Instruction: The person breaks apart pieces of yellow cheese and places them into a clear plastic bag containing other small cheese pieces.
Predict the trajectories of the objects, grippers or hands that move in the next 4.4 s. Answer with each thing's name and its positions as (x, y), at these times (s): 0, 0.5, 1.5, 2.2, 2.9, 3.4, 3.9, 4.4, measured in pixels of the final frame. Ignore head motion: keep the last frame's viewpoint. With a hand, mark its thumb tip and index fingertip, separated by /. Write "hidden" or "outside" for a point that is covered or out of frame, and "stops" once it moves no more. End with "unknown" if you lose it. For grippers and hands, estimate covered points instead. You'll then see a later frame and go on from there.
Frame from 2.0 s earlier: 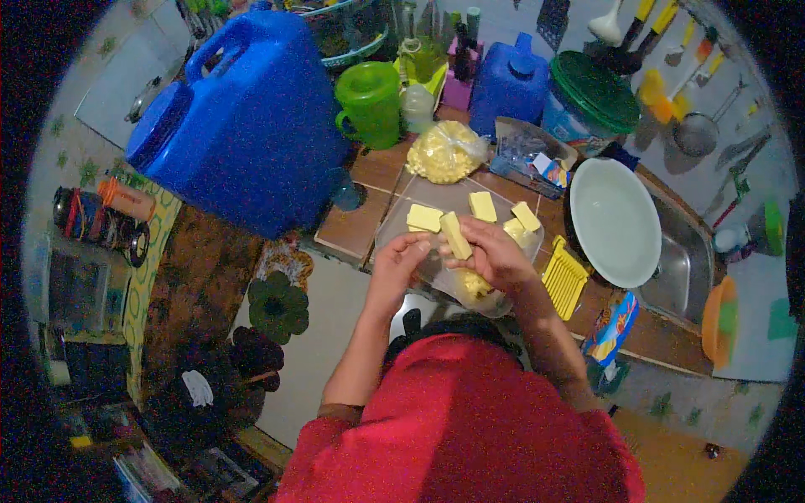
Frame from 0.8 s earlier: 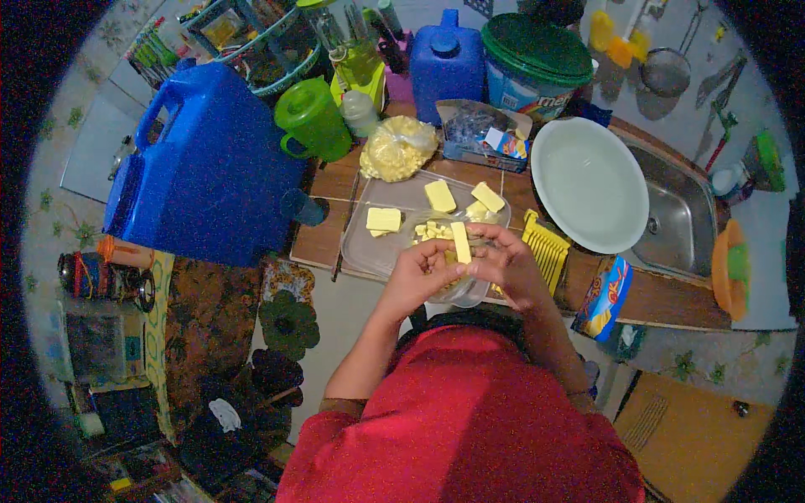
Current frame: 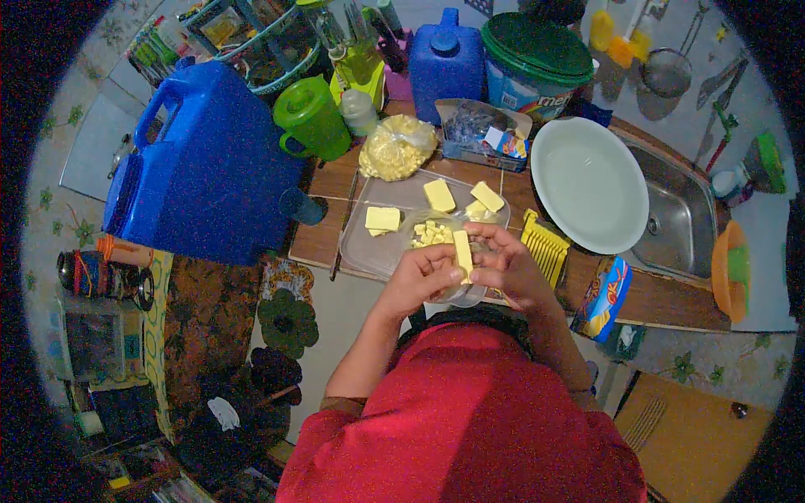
yellow cheese strip: (463, 253) (460, 264) (456, 270) (454, 270) (454, 268) (453, 274) (460, 258) (467, 237)
yellow cheese strip: hidden hidden hidden hidden hidden hidden (441, 265) (378, 222)
left hand: (462, 272)/(470, 252) (460, 272)/(466, 265) (455, 274)/(460, 268) (451, 268)/(449, 264) (448, 263)/(451, 261) (447, 267)/(450, 264) (436, 251)/(439, 253) (385, 214)/(375, 220)
right hand: (478, 275)/(468, 226) (469, 274)/(464, 232) (468, 275)/(460, 236) (464, 270)/(459, 235) (461, 264)/(454, 242) (460, 269)/(453, 246) (467, 250)/(462, 229) (473, 238)/(467, 220)

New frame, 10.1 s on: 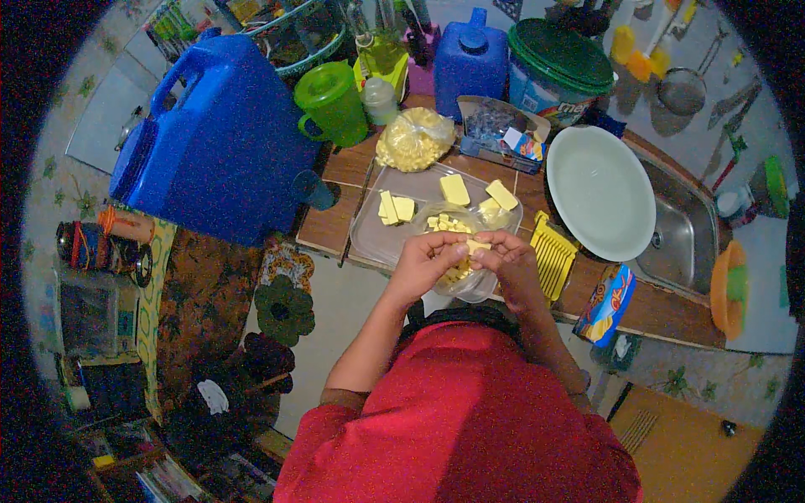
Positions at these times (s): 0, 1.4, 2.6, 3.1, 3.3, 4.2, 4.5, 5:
left hand: (465, 246)/(470, 237) (465, 241)/(469, 231) (464, 250)/(464, 235) (456, 238)/(463, 232) (452, 235)/(453, 226) (420, 240)/(425, 235) (404, 246)/(409, 244) (404, 246)/(408, 244)
right hand: (481, 251)/(477, 235) (477, 247)/(479, 231) (473, 251)/(474, 236) (476, 249)/(474, 233) (485, 241)/(484, 224) (473, 236)/(471, 226) (471, 236)/(470, 224) (466, 231)/(466, 218)

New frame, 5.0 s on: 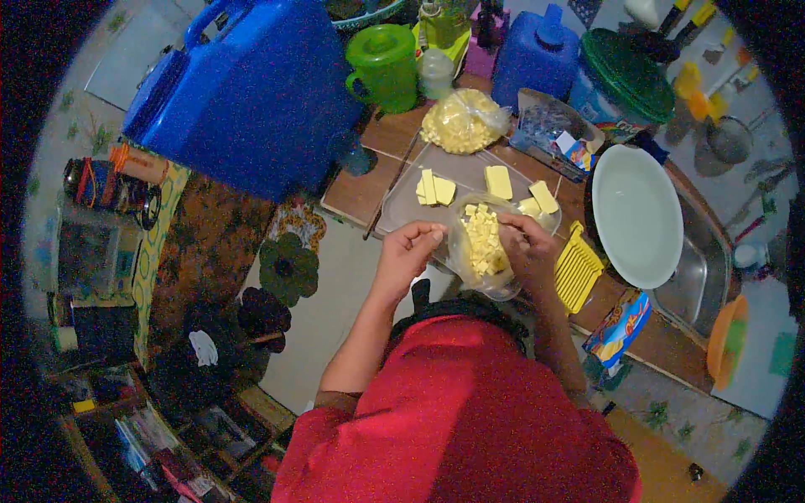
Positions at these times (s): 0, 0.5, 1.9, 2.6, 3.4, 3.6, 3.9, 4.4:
yellow cheese strip: (429, 186) (427, 187) (495, 248) (521, 235) (509, 245) (511, 244) (520, 230) (516, 237)
left hand: (441, 230)/(445, 228) (421, 221)/(430, 221) (473, 248)/(472, 249) (481, 245)/(482, 229) (492, 242)/(493, 233) (488, 238)/(489, 231) (486, 234)/(486, 219) (497, 240)/(496, 228)
right hand: (508, 227)/(509, 214) (430, 195)/(432, 169) (486, 254)/(484, 237) (514, 234)/(514, 219) (502, 250)/(503, 233) (506, 246)/(504, 232) (515, 232)/(517, 216) (511, 239)/(510, 225)

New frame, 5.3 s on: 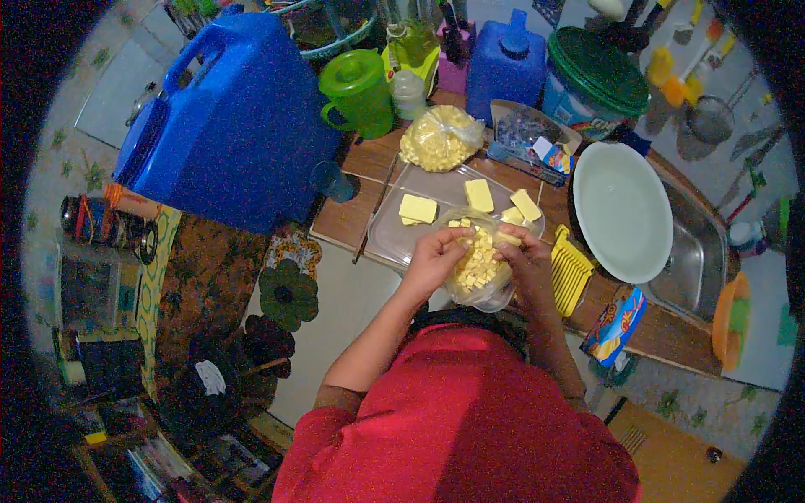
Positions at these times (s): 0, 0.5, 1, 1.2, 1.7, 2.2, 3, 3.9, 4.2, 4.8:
yellow cheese strip: (507, 239) (494, 248) (488, 253) (488, 254) (501, 245) (491, 250) (491, 250) (497, 241) stops
left hand: (469, 243)/(474, 232) (476, 248)/(478, 239) (473, 251)/(476, 245) (473, 250)/(478, 242) (470, 243)/(472, 236) (477, 253)/(478, 242) (468, 243)/(472, 241) (446, 252)/(437, 230) (437, 250)/(429, 231) (433, 246)/(432, 222)
right hand: (502, 243)/(502, 225) (489, 254)/(494, 235) (485, 260)/(488, 245) (487, 258)/(488, 244) (498, 248)/(499, 234) stops

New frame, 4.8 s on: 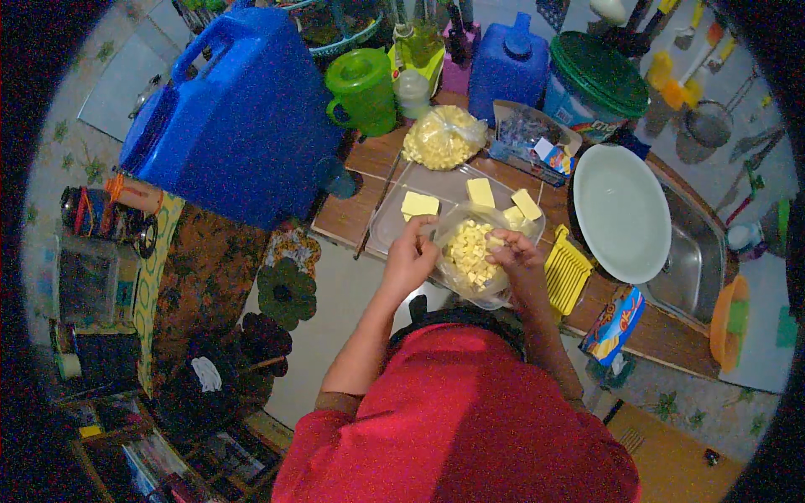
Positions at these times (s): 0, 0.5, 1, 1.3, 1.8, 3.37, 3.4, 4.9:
left hand: (435, 242)/(434, 219) (472, 249)/(468, 237) (477, 247)/(478, 246) (467, 244)/(470, 239) (475, 250)/(475, 243) (469, 232)/(473, 235) (466, 230)/(471, 233) (405, 241)/(417, 241)
right hand: (497, 250)/(496, 233) (492, 251)/(491, 237) (495, 252)/(494, 240) (497, 251)/(495, 236) (492, 255)/(496, 236) (501, 254)/(508, 234) (501, 254)/(508, 234) (454, 216)/(453, 192)

